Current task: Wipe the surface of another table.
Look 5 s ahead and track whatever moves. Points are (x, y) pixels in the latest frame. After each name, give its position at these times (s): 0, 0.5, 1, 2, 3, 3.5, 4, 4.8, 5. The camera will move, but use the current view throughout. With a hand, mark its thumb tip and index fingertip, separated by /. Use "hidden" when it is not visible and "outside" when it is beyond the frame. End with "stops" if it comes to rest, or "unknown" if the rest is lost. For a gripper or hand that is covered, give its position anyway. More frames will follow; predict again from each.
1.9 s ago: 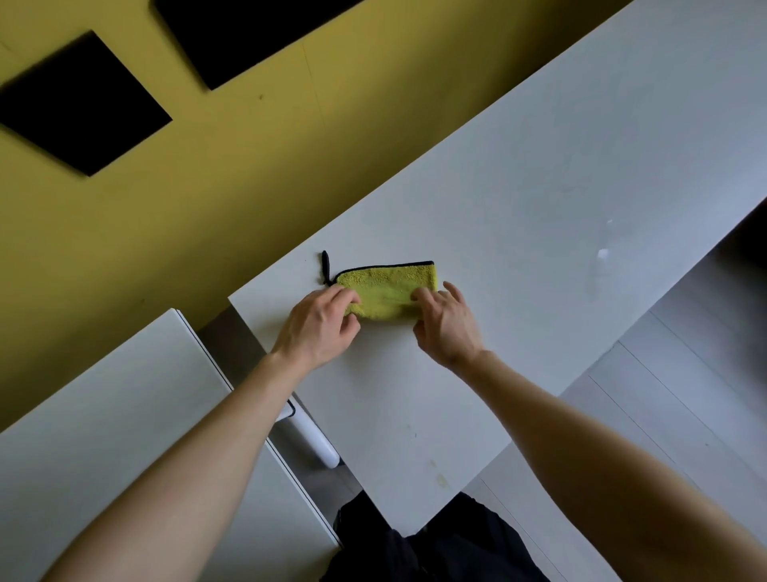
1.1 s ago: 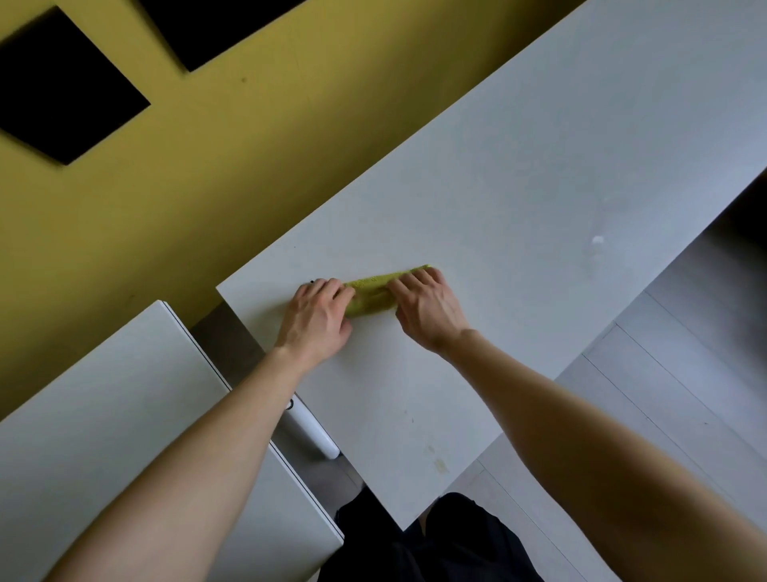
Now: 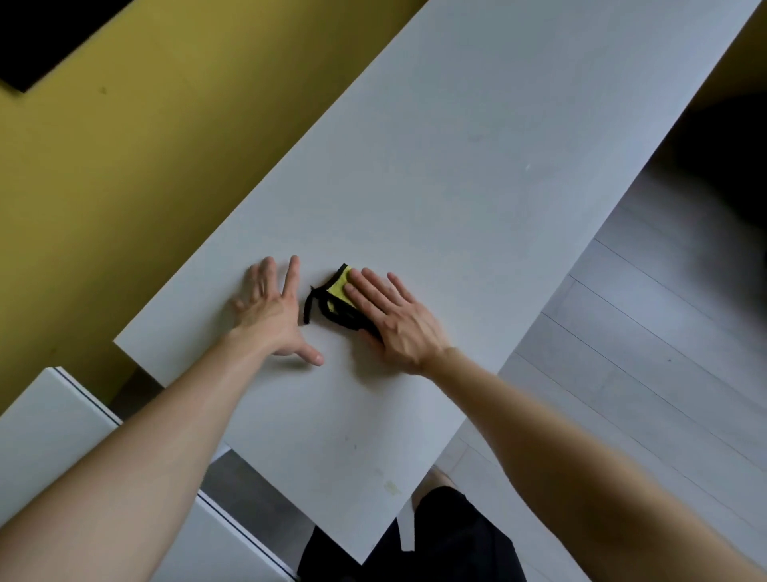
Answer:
yellow cleaning cloth with black trim: (351, 307) (369, 300) (332, 289) (333, 167) (368, 97) (383, 90) (388, 116) (376, 229) (415, 205)
left hand: (329, 360)/(289, 252) (333, 363)/(300, 254) (299, 308)/(252, 215) (306, 298)/(226, 216) (302, 294)/(207, 237) (304, 295)/(211, 237) (303, 295)/(210, 237) (367, 328)/(315, 240) (369, 330)/(315, 240)
right hand: (363, 323)/(353, 278) (364, 323)/(351, 279) (339, 312)/(310, 276) (330, 177)/(315, 137) (364, 99)/(355, 68) (383, 95)/(372, 60) (391, 131)/(377, 93) (371, 240)/(359, 202) (430, 219)/(398, 180)

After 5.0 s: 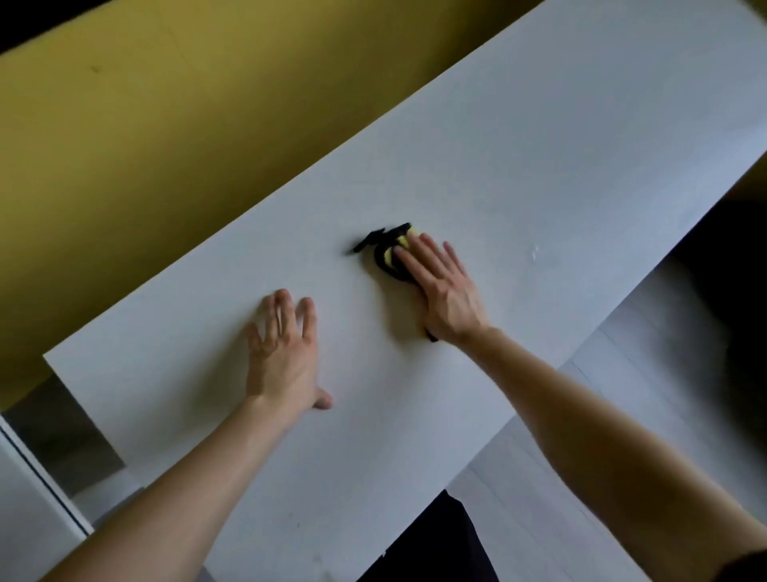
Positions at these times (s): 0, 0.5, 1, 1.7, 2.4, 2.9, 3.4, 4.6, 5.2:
yellow cleaning cloth with black trim: (416, 271) (368, 346) (422, 343) (471, 361) (524, 297) (471, 329) (465, 276) (406, 143) (449, 105)
left hand: (342, 399)/(302, 290) (343, 402)/(302, 290) (355, 397)/(318, 298) (439, 392)/(422, 295) (436, 390)/(425, 287) (440, 384)/(426, 295) (413, 261)/(401, 208) (428, 243)/(395, 161) (429, 241)/(402, 140)
right hand: (429, 288)/(404, 242) (369, 360)/(347, 320) (416, 356)/(406, 314) (482, 382)/(459, 338) (541, 318)/(516, 272) (487, 340)/(454, 313) (475, 293)/(452, 254) (416, 158)/(402, 133) (443, 120)/(441, 78)

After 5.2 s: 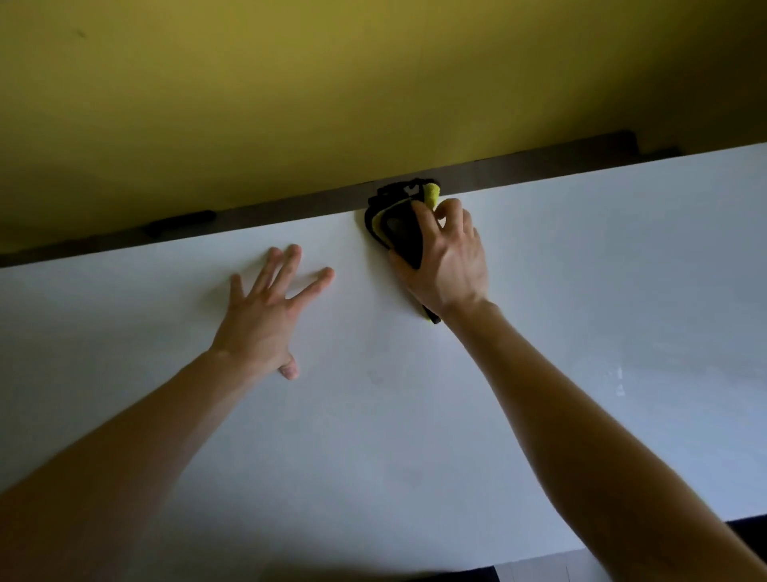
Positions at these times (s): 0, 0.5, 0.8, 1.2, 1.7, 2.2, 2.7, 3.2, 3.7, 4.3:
yellow cleaning cloth with black trim: (413, 240) (420, 245) (413, 249) (421, 246) (410, 245) (378, 269) (466, 238) (495, 234) (555, 240) (509, 255)
left hand: (301, 375)/(329, 257) (300, 374)/(327, 256) (300, 374)/(326, 257) (299, 374)/(326, 256) (299, 373)/(327, 255) (298, 375)/(327, 256) (300, 373)/(327, 255) (300, 374)/(330, 256) (349, 309)/(338, 268) (435, 320)/(429, 278)
right hand: (396, 254)/(424, 205) (449, 218)/(448, 215) (431, 230)/(431, 224) (428, 220)/(437, 195) (417, 252)/(408, 245) (354, 267)/(355, 211) (419, 230)/(468, 176) (477, 219)/(519, 180) (552, 229)/(586, 185) (494, 246)/(514, 200)

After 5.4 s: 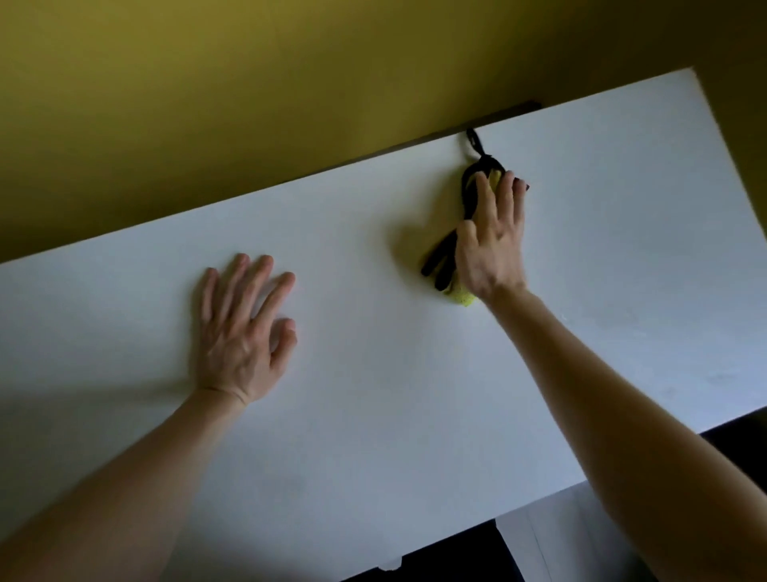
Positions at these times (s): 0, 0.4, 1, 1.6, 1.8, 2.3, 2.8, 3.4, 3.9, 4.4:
yellow cleaning cloth with black trim: (475, 228) (443, 232) (354, 285) (402, 296) (520, 236) (529, 273) (544, 331) (548, 400) (575, 434) (607, 459)
left hand: (286, 316)/(282, 269) (287, 316)/(284, 271) (287, 313)/(282, 274) (288, 317)/(284, 270) (289, 314)/(283, 269) (289, 312)/(286, 269) (290, 310)/(287, 269) (304, 324)/(311, 281) (369, 374)/(339, 316) (365, 371)/(340, 315)
right hand: (468, 223)/(485, 177) (444, 249)/(463, 218) (316, 287)/(290, 243) (380, 275)/(365, 225) (506, 202)/(516, 159) (516, 245)/(534, 198) (540, 304)/(563, 259) (552, 386)/(596, 344) (574, 418)/(624, 383) (602, 451)/(664, 419)

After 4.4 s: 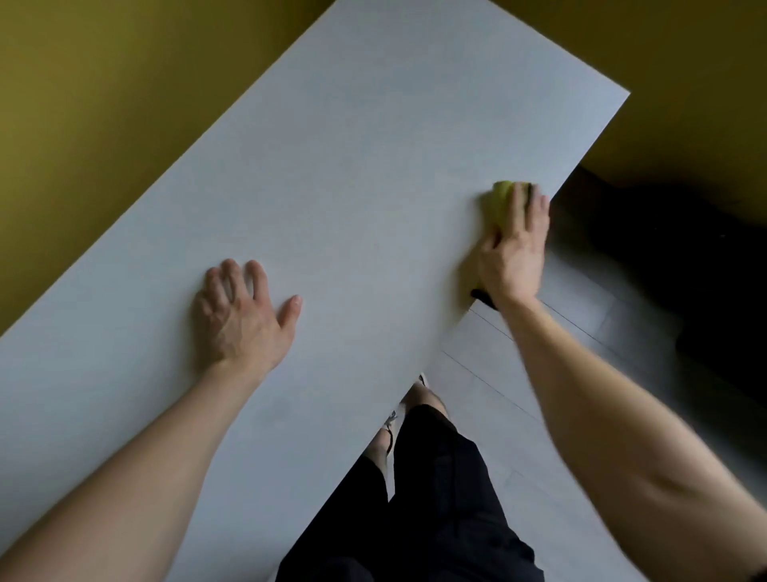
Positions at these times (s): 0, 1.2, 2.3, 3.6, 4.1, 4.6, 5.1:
yellow cleaning cloth with black trim: (506, 244) (564, 112) (480, 118) (295, 129) (276, 117) (340, 43) outside
left hand: (293, 300)/(247, 270) (411, 265)/(360, 172) (336, 223)/(291, 126) (313, 179)/(208, 134) (313, 175)/(209, 131) (315, 173)/(210, 129) (300, 146)/(259, 117)
right hand: (498, 240)/(520, 186) (555, 94)/(572, 64) (473, 102)/(471, 64) (277, 139)/(246, 123) (259, 123)/(224, 97) (318, 37)/(304, 4) outside

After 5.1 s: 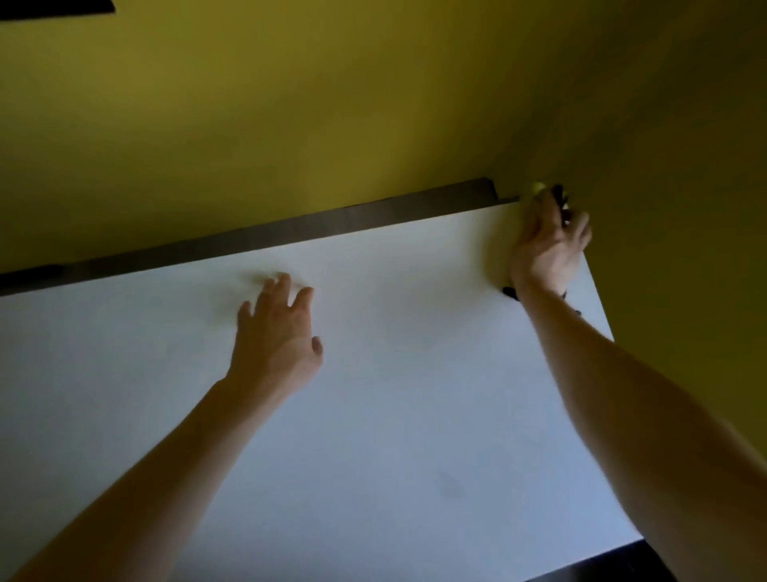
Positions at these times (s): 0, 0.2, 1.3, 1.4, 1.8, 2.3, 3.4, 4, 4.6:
yellow cleaning cloth with black trim: (542, 242) (440, 277) (549, 301) (567, 234) (548, 331) (537, 405) (567, 433) (610, 457) (458, 504)
left hand: (323, 333)/(309, 274) (370, 309)/(371, 274) (454, 314)/(449, 272) (454, 314)/(450, 273) (453, 312)/(448, 273) (454, 313)/(451, 273) (467, 362)/(480, 325) (471, 363)/(482, 327) (385, 465)/(413, 361)
right hand: (541, 225)/(550, 192) (420, 265)/(404, 234) (540, 299)/(520, 281) (548, 214)/(541, 192) (539, 332)/(517, 317) (536, 408)/(505, 392) (550, 446)/(529, 416) (588, 451)/(590, 419) (435, 498)/(432, 461)

